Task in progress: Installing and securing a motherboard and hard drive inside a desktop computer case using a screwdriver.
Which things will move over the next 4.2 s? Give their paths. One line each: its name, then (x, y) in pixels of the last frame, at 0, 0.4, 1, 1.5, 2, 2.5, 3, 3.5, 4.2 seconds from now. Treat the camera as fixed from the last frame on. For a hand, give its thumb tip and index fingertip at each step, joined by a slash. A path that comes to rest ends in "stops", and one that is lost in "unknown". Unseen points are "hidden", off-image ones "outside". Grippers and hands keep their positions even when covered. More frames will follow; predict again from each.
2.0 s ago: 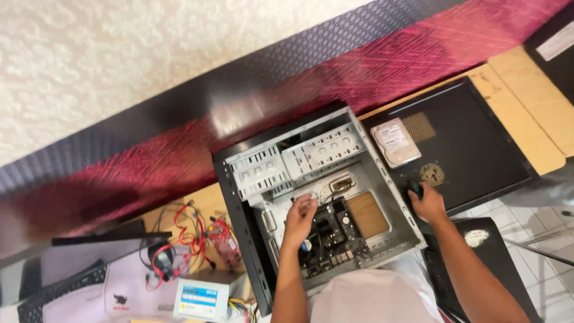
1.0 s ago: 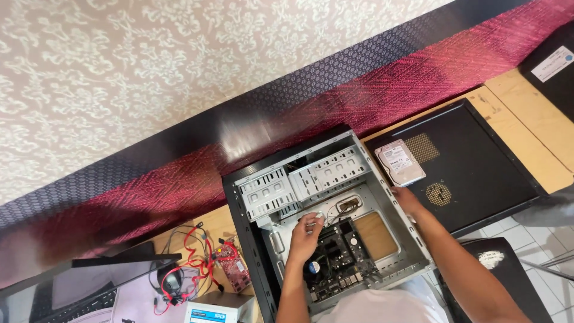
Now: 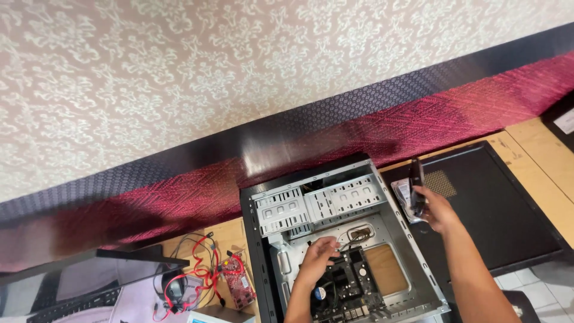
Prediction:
silver and black hard drive: (416, 187) (368, 227) (342, 257) (344, 240) (363, 245) (357, 278) (331, 267) (338, 266) (373, 240)
left hand: (333, 242)/(337, 240) (335, 234)/(374, 249) (320, 252)/(323, 248) (343, 257)/(339, 243) (358, 268)/(339, 235) (330, 258)/(360, 266) (313, 250)/(346, 240) (326, 256)/(346, 260) (361, 246)/(345, 231)
right hand: (415, 188)/(414, 191) (361, 274)/(370, 211) (360, 285)/(355, 229) (366, 245)/(344, 249) (376, 227)/(358, 237) (342, 302)/(348, 241) (351, 304)/(334, 255) (347, 282)/(338, 295) (373, 247)/(377, 243)

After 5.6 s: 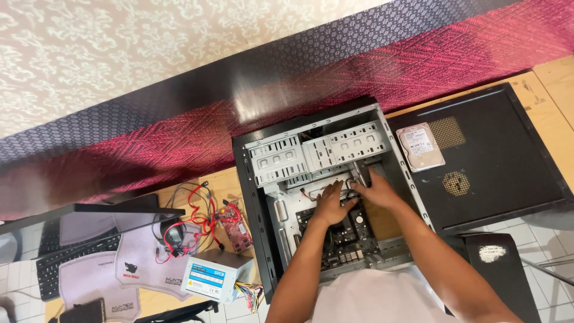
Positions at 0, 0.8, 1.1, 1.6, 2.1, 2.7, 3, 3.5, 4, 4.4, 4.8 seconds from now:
left hand: (357, 199)/(342, 182) (356, 196)/(348, 173) (358, 198)/(348, 170) (359, 198)/(353, 168) (361, 199)/(354, 168) (331, 195)/(332, 180) (321, 189)/(319, 180) (317, 190)/(314, 186) (335, 200)/(312, 185) (257, 224)/(258, 208) (271, 251)/(253, 242)
right hand: (348, 184)/(355, 175) (350, 180)/(352, 174) (352, 180)/(352, 174) (353, 179)/(353, 173) (353, 179)/(355, 175) (366, 190)/(366, 181) (364, 198)/(367, 198) (362, 205)/(358, 201) (367, 211)/(366, 208) (406, 190)/(397, 182) (418, 189)/(412, 187)

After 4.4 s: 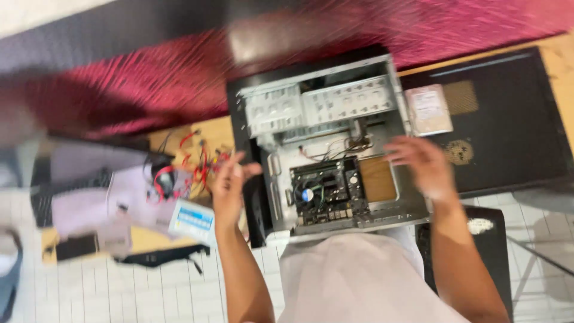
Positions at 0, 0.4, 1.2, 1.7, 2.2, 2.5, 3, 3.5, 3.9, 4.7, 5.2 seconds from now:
screwdriver with green and black handle: hidden hidden hidden (441, 163) (470, 186) (481, 188) (487, 181) (477, 171) (470, 169) (460, 163) (463, 159)
left hand: (243, 171)/(246, 156) (257, 201)/(240, 191) (261, 194)/(237, 186) (267, 197)/(236, 189) (265, 197)/(239, 187) (265, 198)/(237, 189) (258, 192)/(234, 187) (259, 190)/(232, 190) (258, 190)/(230, 189) (257, 190)/(231, 192) (256, 186)/(232, 180)
right hand: (403, 150)/(395, 141) (416, 153)/(410, 152) (407, 173)/(401, 175) (440, 180)/(444, 185) (454, 184)/(454, 202) (466, 185)/(469, 197) (475, 176)/(477, 187) (467, 165)/(468, 165) (463, 165)/(468, 165) (453, 159)/(457, 160) (453, 154)/(458, 162)

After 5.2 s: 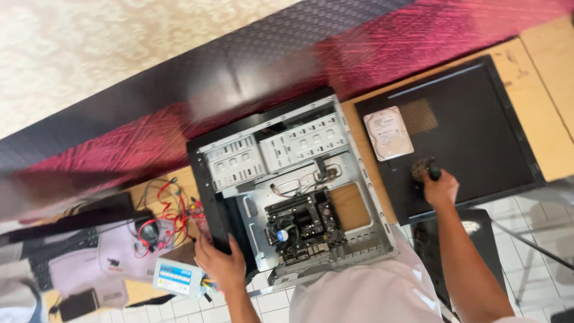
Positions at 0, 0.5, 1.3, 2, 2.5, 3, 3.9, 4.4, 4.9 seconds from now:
screwdriver with green and black handle: (434, 172) (385, 200) (416, 206) (414, 201) (407, 199) (400, 200) (402, 196) (374, 186) (370, 173)
left hand: (227, 237)/(202, 235) (364, 220)/(357, 203) (345, 208)/(353, 204) (345, 212)/(345, 208) (346, 213)/(347, 201) (340, 209)/(346, 207) (340, 205)/(348, 205) (311, 197)/(316, 195) (302, 177)/(314, 175)
right hand: (424, 169)/(431, 175) (362, 209)/(362, 205) (451, 185)/(397, 200) (473, 181)/(412, 186) (457, 179)/(405, 188) (450, 180)/(397, 188) (459, 183)/(403, 182) (368, 182)/(386, 169) (383, 170)/(382, 168)

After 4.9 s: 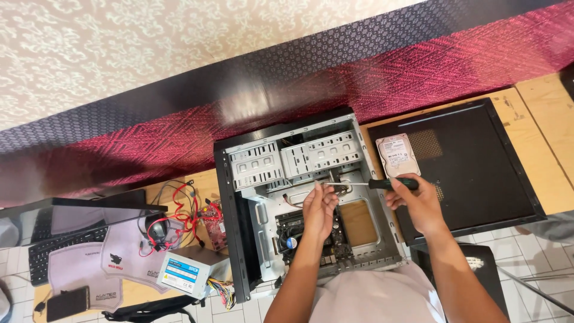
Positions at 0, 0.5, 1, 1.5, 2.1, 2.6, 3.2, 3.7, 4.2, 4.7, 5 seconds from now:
screwdriver with green and black handle: (381, 184) (388, 149) (364, 144) (357, 143) (336, 142) (342, 147) (351, 157) (346, 155) (349, 152) (341, 147) (344, 146)
left hand: (317, 184)/(327, 184) (350, 187)/(327, 170) (342, 183)/(327, 168) (343, 184)/(329, 169) (344, 187)/(328, 172) (339, 180)/(323, 169) (338, 182)/(329, 164) (343, 187)/(333, 175) stops
right hand: (394, 181)/(392, 180) (392, 152)/(402, 141) (363, 147)/(371, 135) (355, 149)/(360, 136) (342, 145)/(333, 138) (351, 150)/(351, 138) (376, 158)/(362, 154) (373, 155)/(369, 162) (377, 144)/(370, 155) (362, 144)/(354, 145) (377, 146)/(357, 146)

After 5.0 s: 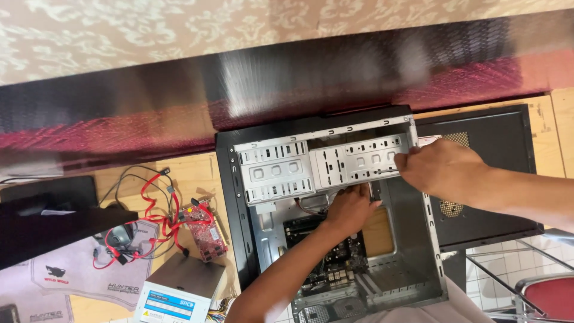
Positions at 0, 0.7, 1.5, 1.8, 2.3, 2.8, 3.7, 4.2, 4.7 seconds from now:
screwdriver with green and black handle: (399, 163) (409, 170) (394, 163) (404, 169) (409, 175) (414, 170) (417, 177) (424, 179) (421, 175)
right hand: (452, 175)/(418, 166) (450, 181)/(433, 187) (405, 172)/(416, 169) (426, 184)/(416, 173) (414, 183)/(414, 167) (416, 177)/(420, 153) (429, 184)/(423, 158) (431, 194)/(436, 172) (425, 183)/(427, 157)

